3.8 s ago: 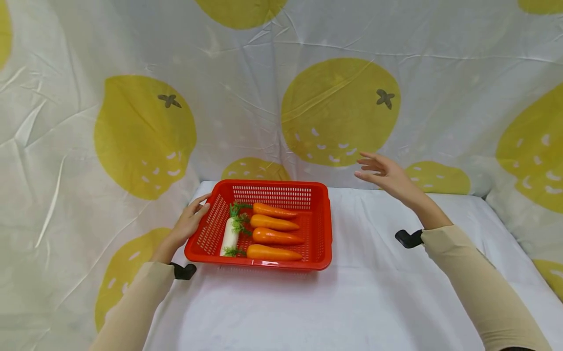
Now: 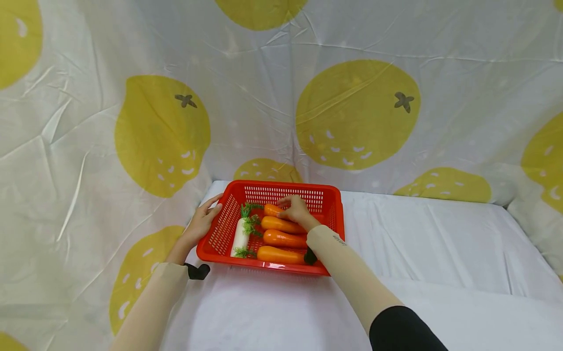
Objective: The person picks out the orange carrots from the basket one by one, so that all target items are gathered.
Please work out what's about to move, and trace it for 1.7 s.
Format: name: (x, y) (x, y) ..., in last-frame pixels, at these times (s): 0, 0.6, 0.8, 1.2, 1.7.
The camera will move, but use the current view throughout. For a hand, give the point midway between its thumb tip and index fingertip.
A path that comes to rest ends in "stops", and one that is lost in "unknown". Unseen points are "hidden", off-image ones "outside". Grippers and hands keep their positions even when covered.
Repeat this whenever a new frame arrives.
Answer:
orange carrot with green top: (281, 213) (281, 213) (280, 211) (276, 207) (288, 194)
right hand: (271, 209) (270, 214) (269, 212) (266, 207) (279, 195)

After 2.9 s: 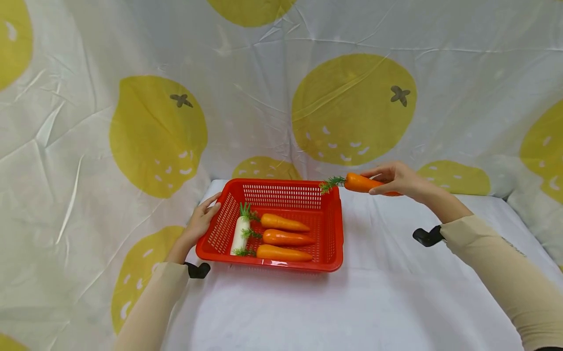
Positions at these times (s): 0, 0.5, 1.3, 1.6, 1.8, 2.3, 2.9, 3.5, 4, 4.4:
orange carrot with green top: (369, 185) (387, 197) (391, 216) (391, 222) stops
right hand: (360, 185) (378, 197) (384, 216) (383, 221) (381, 222) (381, 223) (380, 205) (370, 184) (351, 172) (330, 166)

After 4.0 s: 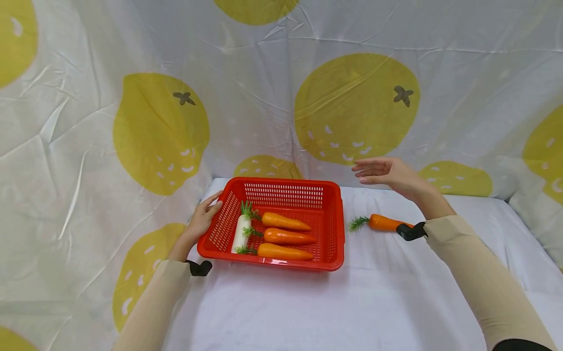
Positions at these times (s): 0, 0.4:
right hand: (353, 172) (332, 166)

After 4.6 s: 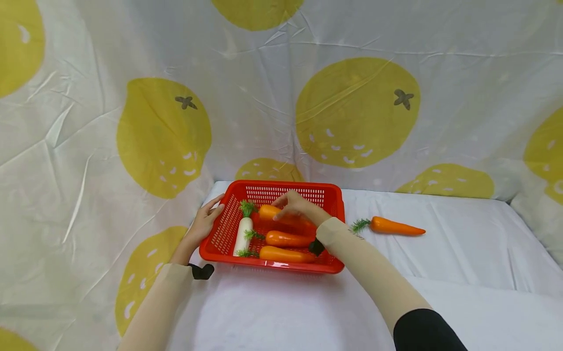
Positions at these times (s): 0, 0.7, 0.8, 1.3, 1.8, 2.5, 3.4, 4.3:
orange carrot with green top: (281, 215) (295, 205) (299, 206) (321, 212) (360, 213) (402, 230) (405, 250) (404, 252)
right hand: (267, 213) (279, 203) (283, 203) (304, 210) (343, 211) (385, 228) (390, 247) (389, 248)

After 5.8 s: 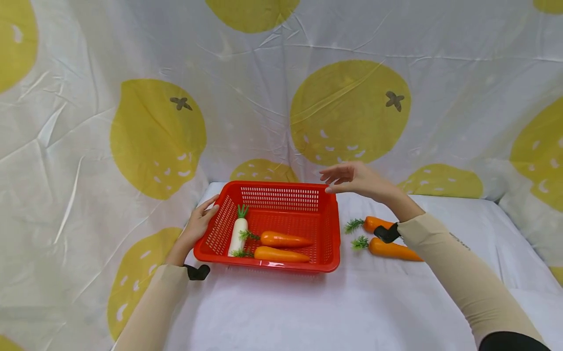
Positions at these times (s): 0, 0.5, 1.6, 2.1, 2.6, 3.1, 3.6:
orange carrot with green top: (283, 240) (283, 240) (283, 240) (283, 240) (284, 239) (284, 236) (280, 228)
right hand: (318, 183) (281, 190) (259, 219) (264, 232) (265, 240) (262, 235) (261, 226)

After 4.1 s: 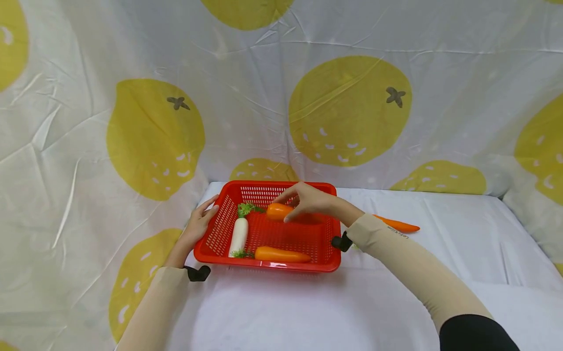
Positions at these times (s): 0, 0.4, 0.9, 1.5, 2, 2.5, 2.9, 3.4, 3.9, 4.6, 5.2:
orange carrot with green top: (294, 214) (316, 211) (343, 222) (371, 237) (395, 249) (406, 264) stops
right hand: (273, 214) (295, 210) (320, 220) (350, 235) (374, 248) (385, 261) (385, 267) (386, 271) (387, 270) (387, 242) (360, 198)

